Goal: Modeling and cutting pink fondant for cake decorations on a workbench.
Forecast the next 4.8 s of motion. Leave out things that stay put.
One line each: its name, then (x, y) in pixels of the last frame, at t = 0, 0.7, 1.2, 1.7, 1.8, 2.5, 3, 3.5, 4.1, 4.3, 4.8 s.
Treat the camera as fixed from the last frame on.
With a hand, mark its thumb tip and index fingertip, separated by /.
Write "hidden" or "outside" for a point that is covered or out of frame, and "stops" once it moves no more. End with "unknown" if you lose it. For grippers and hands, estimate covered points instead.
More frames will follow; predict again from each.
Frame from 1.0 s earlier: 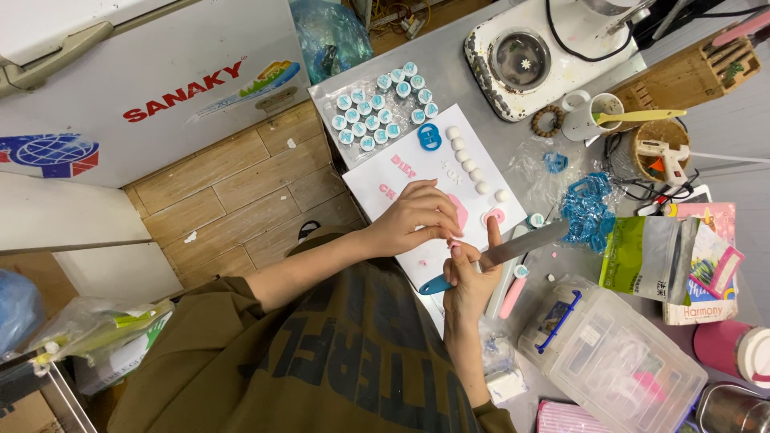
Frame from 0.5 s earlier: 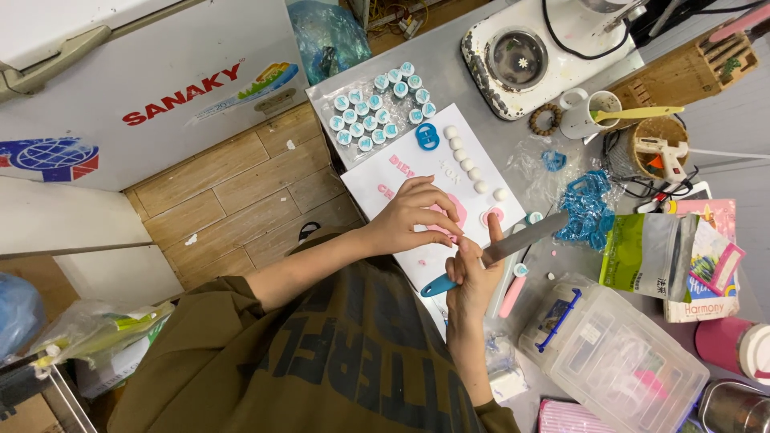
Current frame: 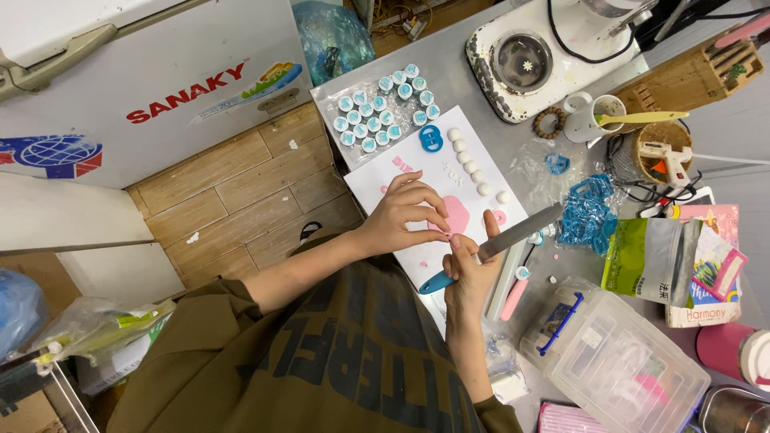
knife with blue handle: (493, 248) (491, 247) (486, 243) (482, 259) (480, 261) (483, 268) (483, 267) (495, 270) (492, 275) (494, 276) (484, 289)
tiny pink fondant accent mark: (449, 236) (446, 236) (441, 237) (428, 205) (426, 200) (413, 167) stops
small pink fondant scrap: (423, 263) (423, 263) (423, 263) (423, 263) (423, 263) (423, 263) (423, 263) (423, 263) (423, 263) (428, 268) (440, 280)
left hand: (445, 243)/(443, 231) (442, 243)/(438, 231) (437, 245)/(445, 232) (398, 195)/(400, 189) (393, 190)/(396, 183) (412, 166)/(416, 161) (416, 168)/(417, 164) (401, 153)/(405, 148) (407, 273)/(415, 262) (424, 275)/(434, 268) (440, 279)/(438, 272)
right hand: (455, 239)/(488, 214) (450, 239)/(484, 214) (449, 239)/(480, 212) (458, 250)/(469, 230) (458, 253)/(468, 234) (465, 260)/(471, 241) (466, 258)/(471, 240) (481, 269)/(486, 253) (470, 294)/(509, 284) (475, 290)/(510, 280) (447, 285)/(437, 280)

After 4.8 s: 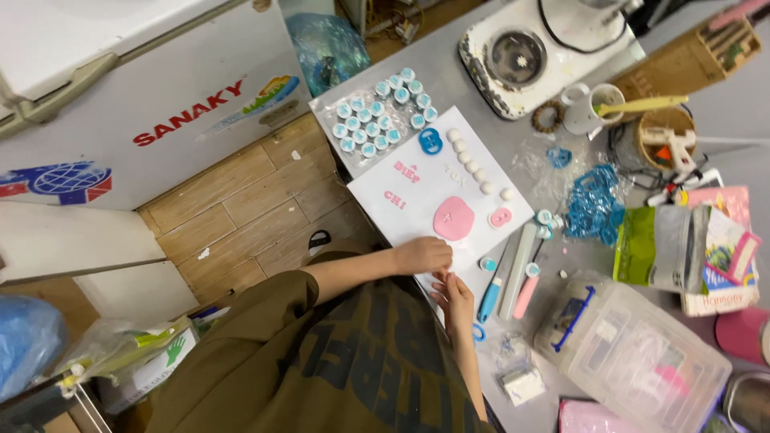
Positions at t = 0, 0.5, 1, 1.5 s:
small pink fondant scrap: (444, 272) (425, 254) (418, 249) hidden
left hand: (444, 271)/(442, 264) (426, 253)/(424, 250) (422, 242)/(416, 241) (397, 211)/(396, 227)
right hand: (452, 277)/(442, 273) (439, 252)/(436, 253) (441, 241)/(435, 244) (470, 238)/(465, 241)

